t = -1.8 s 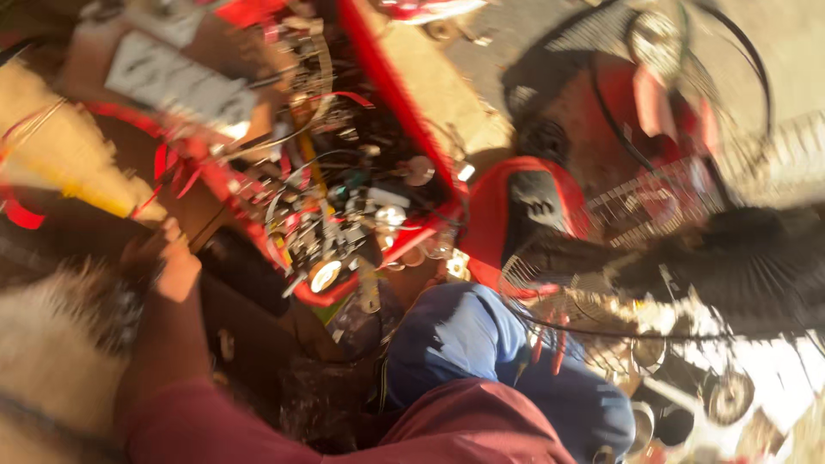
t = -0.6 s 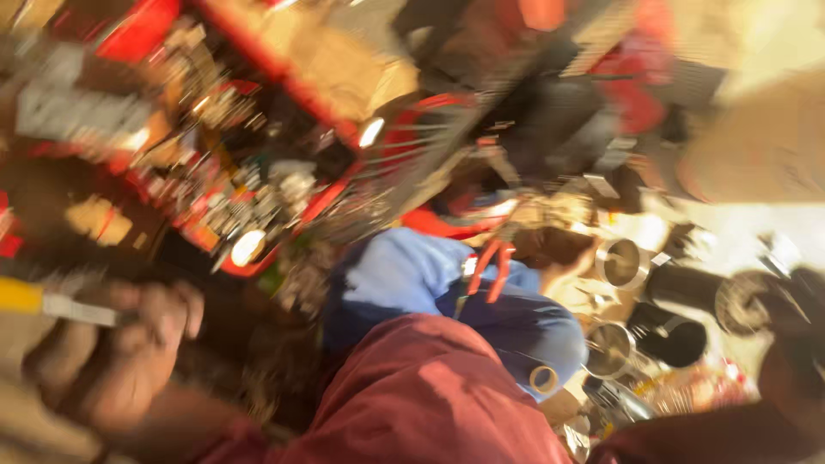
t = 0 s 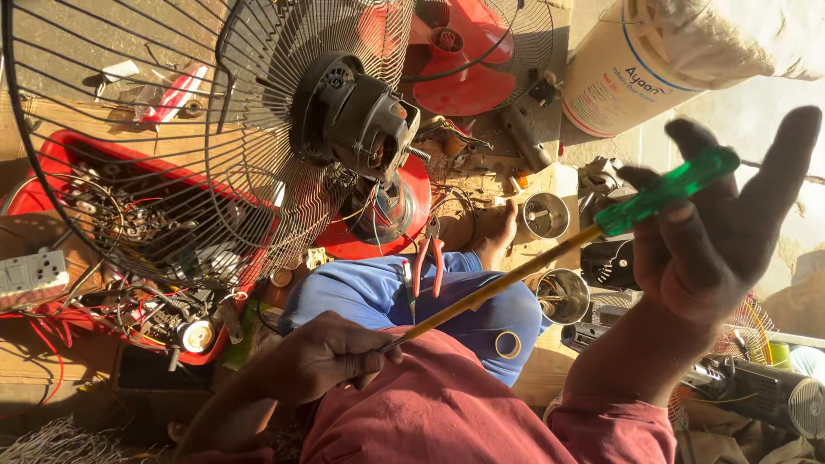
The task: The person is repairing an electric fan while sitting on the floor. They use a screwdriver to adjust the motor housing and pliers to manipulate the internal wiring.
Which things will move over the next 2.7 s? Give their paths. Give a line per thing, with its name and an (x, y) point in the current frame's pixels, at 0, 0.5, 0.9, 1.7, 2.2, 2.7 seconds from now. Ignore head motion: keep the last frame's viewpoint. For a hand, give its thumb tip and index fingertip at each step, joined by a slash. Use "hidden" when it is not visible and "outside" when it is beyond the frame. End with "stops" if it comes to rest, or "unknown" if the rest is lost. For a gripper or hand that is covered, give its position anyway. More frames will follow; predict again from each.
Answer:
long yellow screwdriver with green handle: (548, 258) (639, 231) (614, 174) (590, 181) (586, 180) (578, 176)
left hand: (380, 360)/(396, 360) (386, 223)/(386, 199) (434, 146)/(380, 64) (422, 108)/(381, 68) (426, 104)/(383, 68) (420, 94)/(380, 67)
right hand: (685, 206)/(812, 114) (808, 248)/outside (736, 228)/(823, 250) (712, 223)/(781, 245) (705, 223)/(777, 237) (745, 253)/(794, 240)

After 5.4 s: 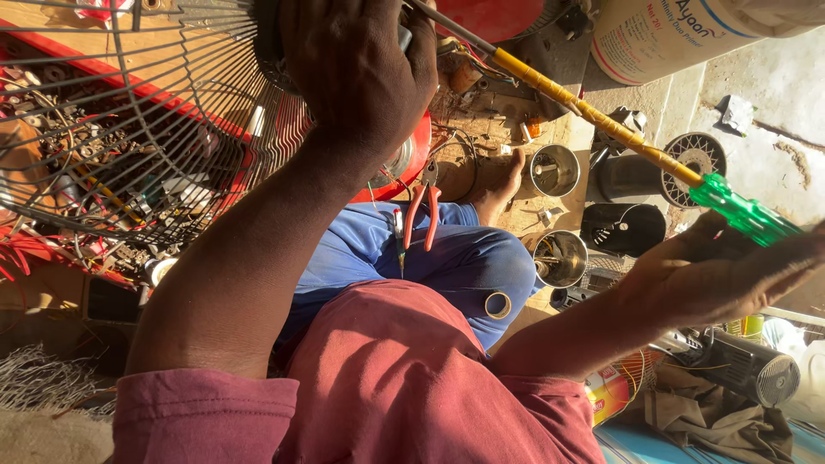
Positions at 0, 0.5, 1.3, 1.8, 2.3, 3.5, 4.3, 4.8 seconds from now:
long yellow screwdriver with green handle: (612, 126) (613, 119) (623, 115) (622, 112) (617, 113) (613, 119) (604, 123) (620, 130)
right hand: (779, 234)/(820, 220) (781, 243)/outside (801, 242)/outside (770, 224)/outside (757, 205)/outside (757, 208)/outside (812, 266)/outside (798, 262)/outside

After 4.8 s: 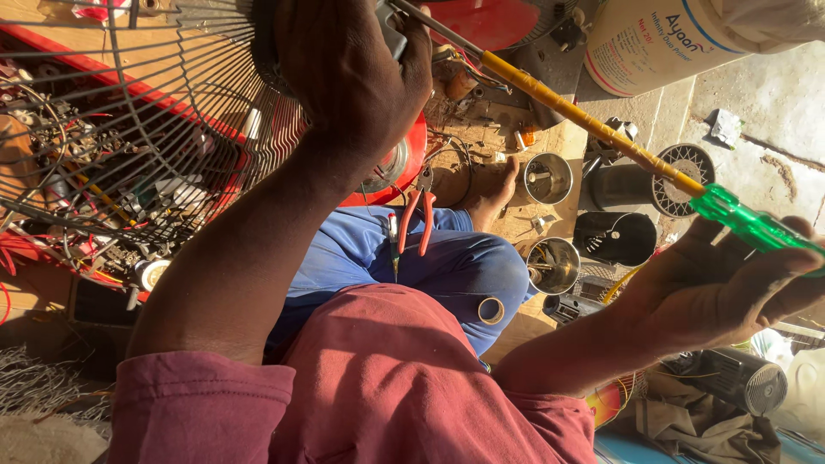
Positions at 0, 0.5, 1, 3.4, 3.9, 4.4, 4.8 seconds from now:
long yellow screwdriver with green handle: (612, 137) (614, 140) (619, 168) (588, 137) (542, 108) (480, 118) (469, 112)
table fan with black motor, wire guard and red base: (320, 36) (313, 43) (322, 37) hidden outside outside outside
left hand: (408, 9)/outside (415, 30)/(384, 5) (424, 48)/outside unknown
right hand: (784, 265)/outside (773, 233)/(772, 232) (668, 295)/(672, 267) (587, 228)/(615, 197) (607, 270)/(622, 229) (576, 240)/(565, 209) (562, 235)/(550, 209)

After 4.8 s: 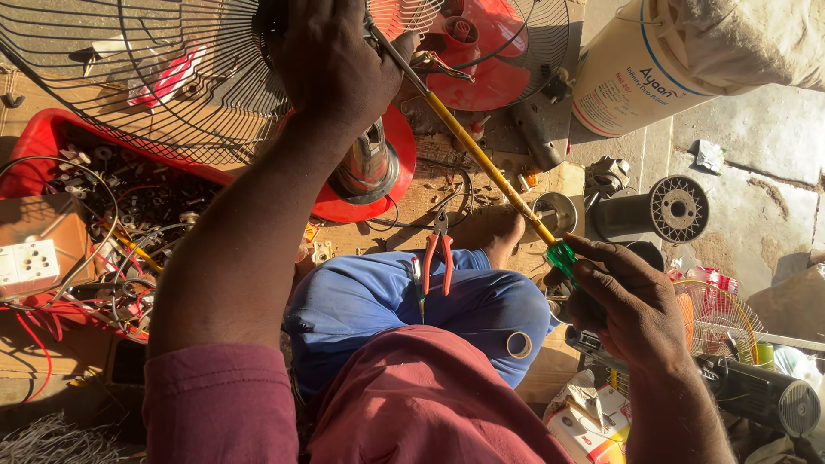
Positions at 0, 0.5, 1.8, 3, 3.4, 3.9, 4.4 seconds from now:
long yellow screwdriver with green handle: (487, 165) (490, 167) (467, 168) (449, 180) (466, 183) (435, 197) (431, 197)
table fan with black motor, wire guard and red base: (316, 35) (311, 37) (298, 37) (292, 32) (299, 34) (281, 44) (276, 47)
left hand: (405, 37)/outside (386, 30)/outside (368, 44)/outside (364, 42)/outside (369, 37)/outside (367, 37)/outside (361, 29)/(311, 17)
right hand: (585, 269)/(570, 245) (570, 277)/(575, 247) (535, 286)/(536, 255) (546, 280)/(519, 259) (533, 300)/(543, 266) (490, 324)/(496, 298) (488, 323)/(500, 289)

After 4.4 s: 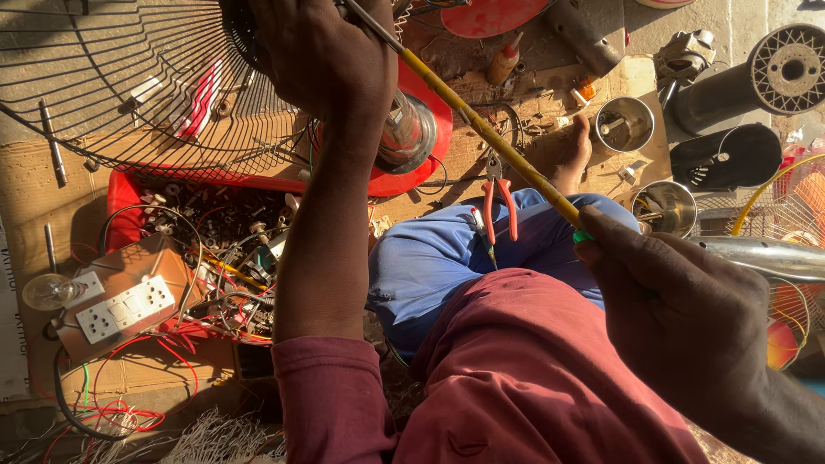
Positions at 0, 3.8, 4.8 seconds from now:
long yellow screwdriver with green handle: (490, 135) (523, 140) (505, 147)
table fan with black motor, wire guard and red base: (290, 26) outside (302, 7)
left hand: outside (363, 7)/outside (352, 22)/outside
right hand: (586, 254)/(593, 214) (622, 205)/(641, 165) (591, 208)/(599, 182)

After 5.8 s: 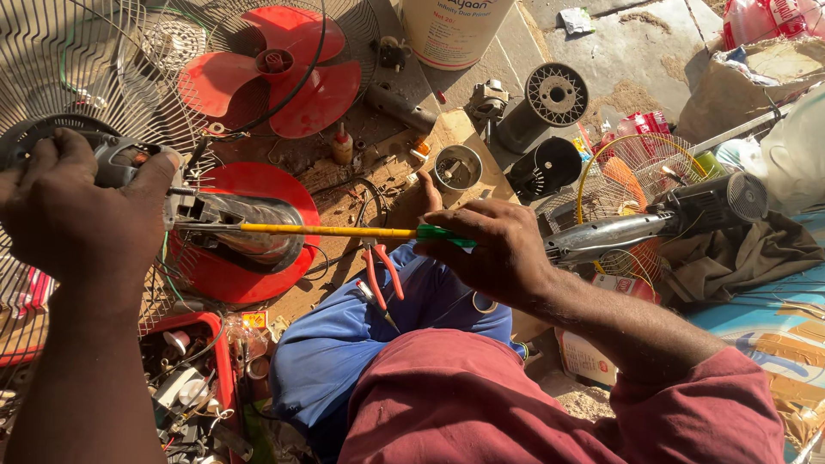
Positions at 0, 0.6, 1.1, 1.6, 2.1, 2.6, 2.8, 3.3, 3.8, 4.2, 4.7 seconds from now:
left hand: (154, 180)/(65, 148) (158, 179)/(66, 148) (161, 172)/(69, 147) (159, 175)/(73, 148) (158, 171)/(70, 145) (161, 174)/(72, 148) (162, 168)/(73, 146) (174, 157)/(75, 131) (171, 159)/(84, 136) (164, 165)/(72, 143) (165, 166)/(74, 144)
right hand: (418, 254)/(425, 234) (418, 265)/(420, 231) (422, 260)/(430, 254) (416, 261)/(420, 232) (422, 259)/(423, 249) (416, 261)/(416, 230) (419, 263)/(420, 244) (423, 250)/(427, 225) (421, 260)/(425, 244) (416, 269)/(418, 236) (419, 255)/(425, 245)

